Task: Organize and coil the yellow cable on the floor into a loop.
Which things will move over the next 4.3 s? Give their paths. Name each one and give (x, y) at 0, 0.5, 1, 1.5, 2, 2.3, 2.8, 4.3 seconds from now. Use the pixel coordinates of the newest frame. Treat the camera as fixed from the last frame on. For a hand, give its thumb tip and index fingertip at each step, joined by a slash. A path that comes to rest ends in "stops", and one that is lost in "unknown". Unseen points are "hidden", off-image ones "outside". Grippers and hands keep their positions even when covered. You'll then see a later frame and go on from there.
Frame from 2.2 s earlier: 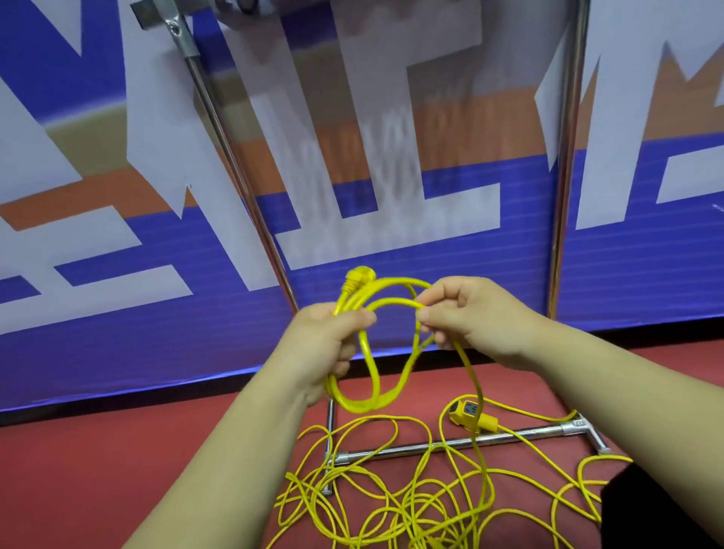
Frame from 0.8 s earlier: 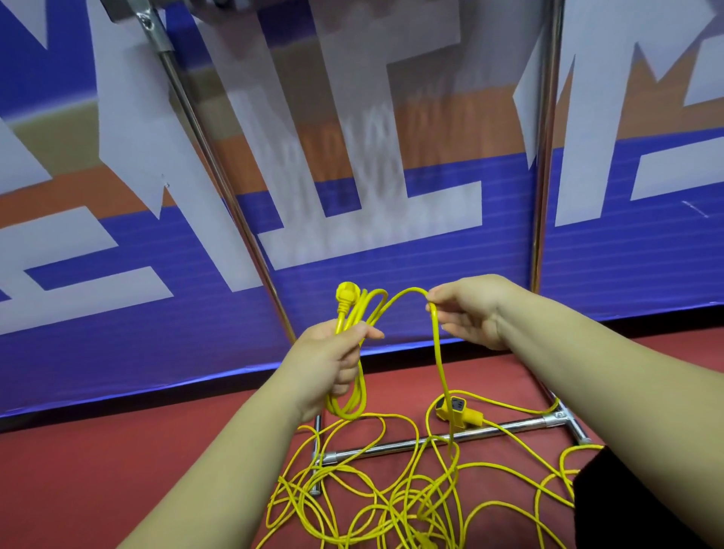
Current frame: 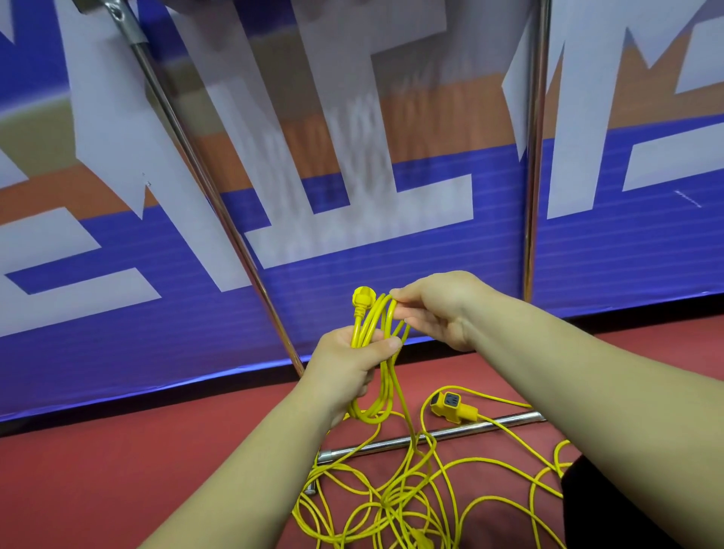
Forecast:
yellow extension cable: (382, 328) (333, 337) (283, 349) (276, 345) (274, 365) (341, 353) (372, 347) (244, 359)
left hand: (396, 342)/(382, 344) (301, 287)/(306, 308) (251, 284)/(265, 296) (218, 287)/(227, 294) (252, 303)/(245, 310) (343, 330)/(339, 335) (369, 325)/(360, 333) (225, 324)/(222, 335)
right hand: (392, 295)/(391, 298) (359, 361)/(375, 347) (331, 396)/(349, 378) (326, 418)/(339, 395) (378, 359)/(376, 355) (393, 322)/(395, 321) (389, 305)/(392, 299) (413, 361)/(410, 372)

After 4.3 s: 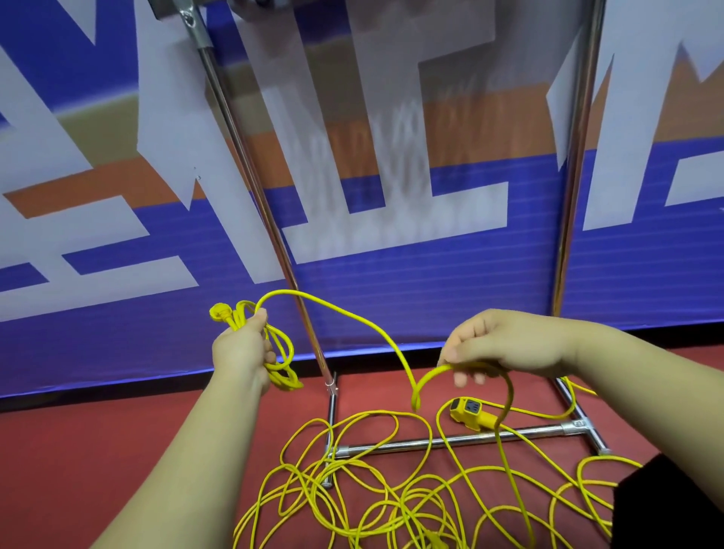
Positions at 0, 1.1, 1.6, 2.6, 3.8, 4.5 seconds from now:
yellow extension cable: (285, 345) (342, 329) (353, 321) (319, 335) (415, 336) (370, 352)
left hand: (265, 312)/(262, 322) (312, 285)/(305, 292) (294, 280)/(293, 286) (277, 285)/(295, 296) (433, 345)/(428, 348) (349, 287)/(346, 298)
right hand: (448, 359)/(445, 369) (420, 335)/(423, 308) (401, 342)/(397, 321) (451, 307)/(444, 307) (431, 295)/(438, 292) (393, 362)/(401, 358)

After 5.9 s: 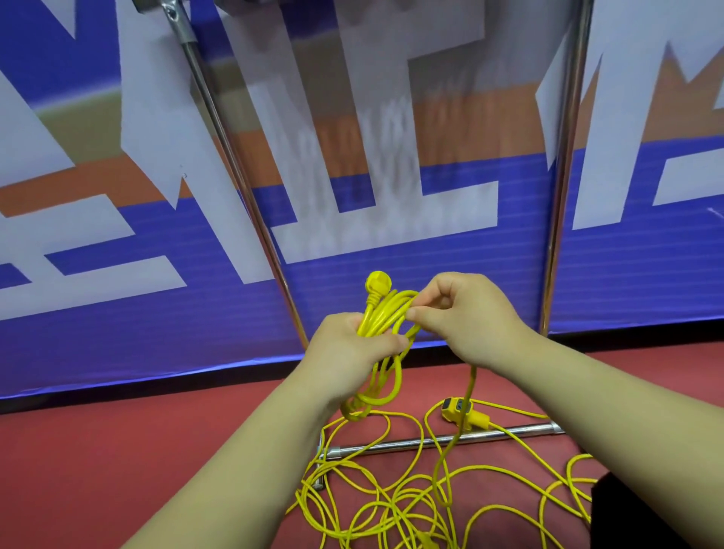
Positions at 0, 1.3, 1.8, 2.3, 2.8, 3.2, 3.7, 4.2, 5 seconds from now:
yellow extension cable: (387, 323) (375, 340) (346, 319) (300, 325) (296, 334) (300, 337) (354, 330) (294, 339) (342, 340)
left hand: (407, 341)/(384, 348) (372, 323)/(373, 320) (330, 292)/(324, 296) (250, 278)/(268, 284) (259, 292)/(275, 300) (266, 287)/(282, 296) (267, 251)/(288, 257) (210, 277)/(228, 283) (273, 271)/(286, 294)
right hand: (407, 313)/(418, 313) (395, 324)/(400, 326) (422, 309)/(419, 315) (469, 319)/(464, 324) (442, 310)/(440, 330) (442, 406)/(441, 409) (374, 383)/(373, 394) (441, 371)/(450, 389) (450, 357)/(448, 374)

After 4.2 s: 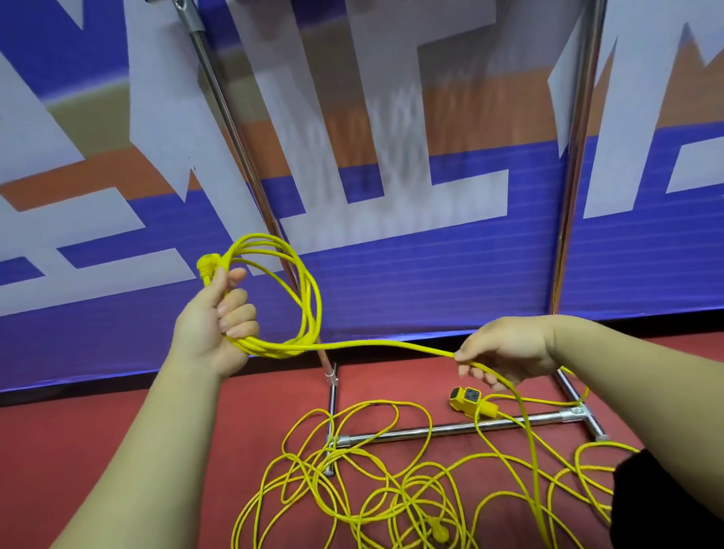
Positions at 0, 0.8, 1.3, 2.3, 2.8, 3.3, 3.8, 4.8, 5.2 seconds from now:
yellow extension cable: (308, 328) (355, 329) (386, 332) (414, 321) (380, 322) (334, 322) (378, 330) (387, 371) (373, 350)
left hand: (223, 267)/(242, 273) (287, 261)/(300, 284) (367, 306)/(366, 329) (434, 331)/(425, 332) (375, 289)/(377, 299) (302, 266)/(308, 274) (334, 268)/(341, 279) (329, 268)/(329, 276) (322, 258)/(305, 271)
right hand: (453, 360)/(461, 377) (462, 346)/(460, 362) (463, 307)/(462, 319) (427, 281)/(431, 281) (410, 317)/(427, 319) (383, 368)/(395, 359) (387, 296)/(428, 260) (432, 300)/(417, 238) (415, 308)/(409, 276)

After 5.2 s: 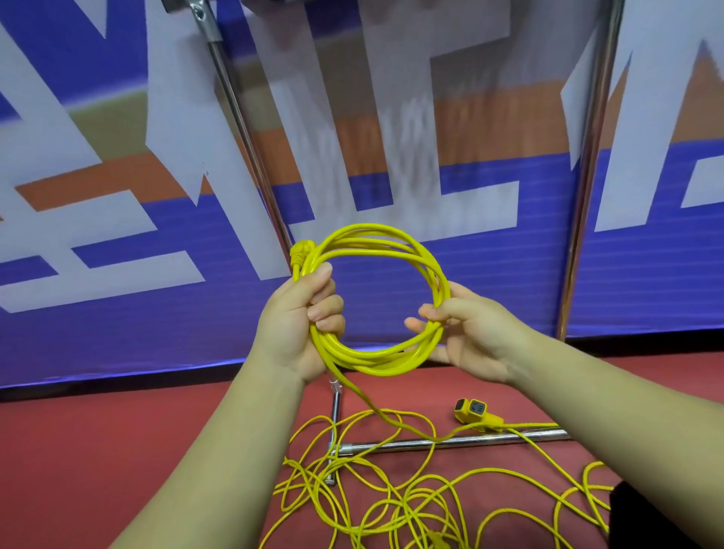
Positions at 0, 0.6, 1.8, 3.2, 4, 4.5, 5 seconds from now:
yellow extension cable: (379, 360) (389, 370) (406, 336) (382, 353) (334, 314) (312, 323) (352, 311)
left hand: (330, 267)/(313, 279) (336, 263)/(354, 282) (369, 285)/(374, 297) (397, 327)/(382, 324) (307, 278)/(296, 266) (289, 275)/(293, 285) (370, 308)/(362, 320)
right hand: (422, 318)/(417, 286) (430, 312)/(447, 279) (441, 286)/(454, 267) (424, 321)/(447, 310) (452, 318)/(456, 317) (466, 336)/(471, 345) (450, 306)/(446, 305)

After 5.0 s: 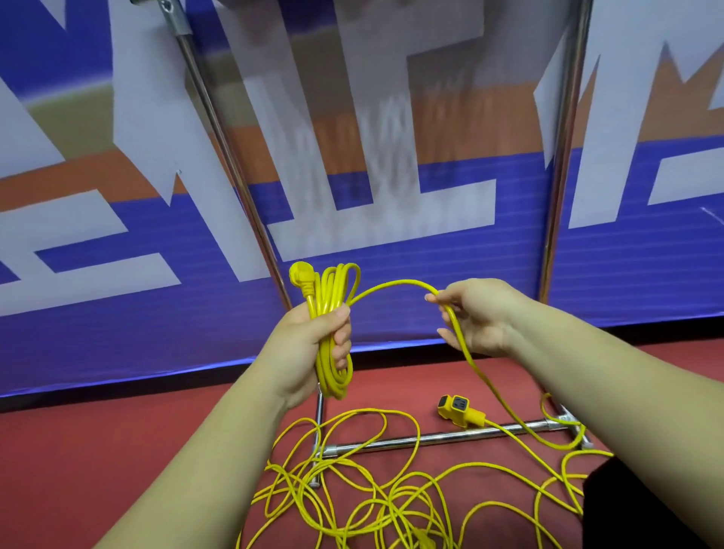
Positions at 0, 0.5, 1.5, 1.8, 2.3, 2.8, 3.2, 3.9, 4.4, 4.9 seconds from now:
yellow extension cable: (330, 311) (374, 323) (352, 338) (332, 332) (328, 340) (299, 335) (323, 314) (376, 347) (311, 326) (306, 331)
left hand: (348, 308)/(341, 321) (395, 333)/(399, 328) (360, 308)/(360, 288) (332, 286)/(324, 260) (311, 276)/(317, 278) (246, 265)/(257, 269) (354, 323)/(350, 319) (394, 329)/(395, 313) (311, 295)/(309, 278) (319, 310)/(314, 294)
right hand: (429, 304)/(426, 304) (417, 294)/(417, 296) (391, 323)/(398, 316) (358, 394)/(374, 374) (378, 363)/(386, 350) (415, 359)/(418, 354) (415, 321)/(422, 320) (407, 307)/(414, 306) (440, 319)/(429, 312) (460, 284)/(446, 271)

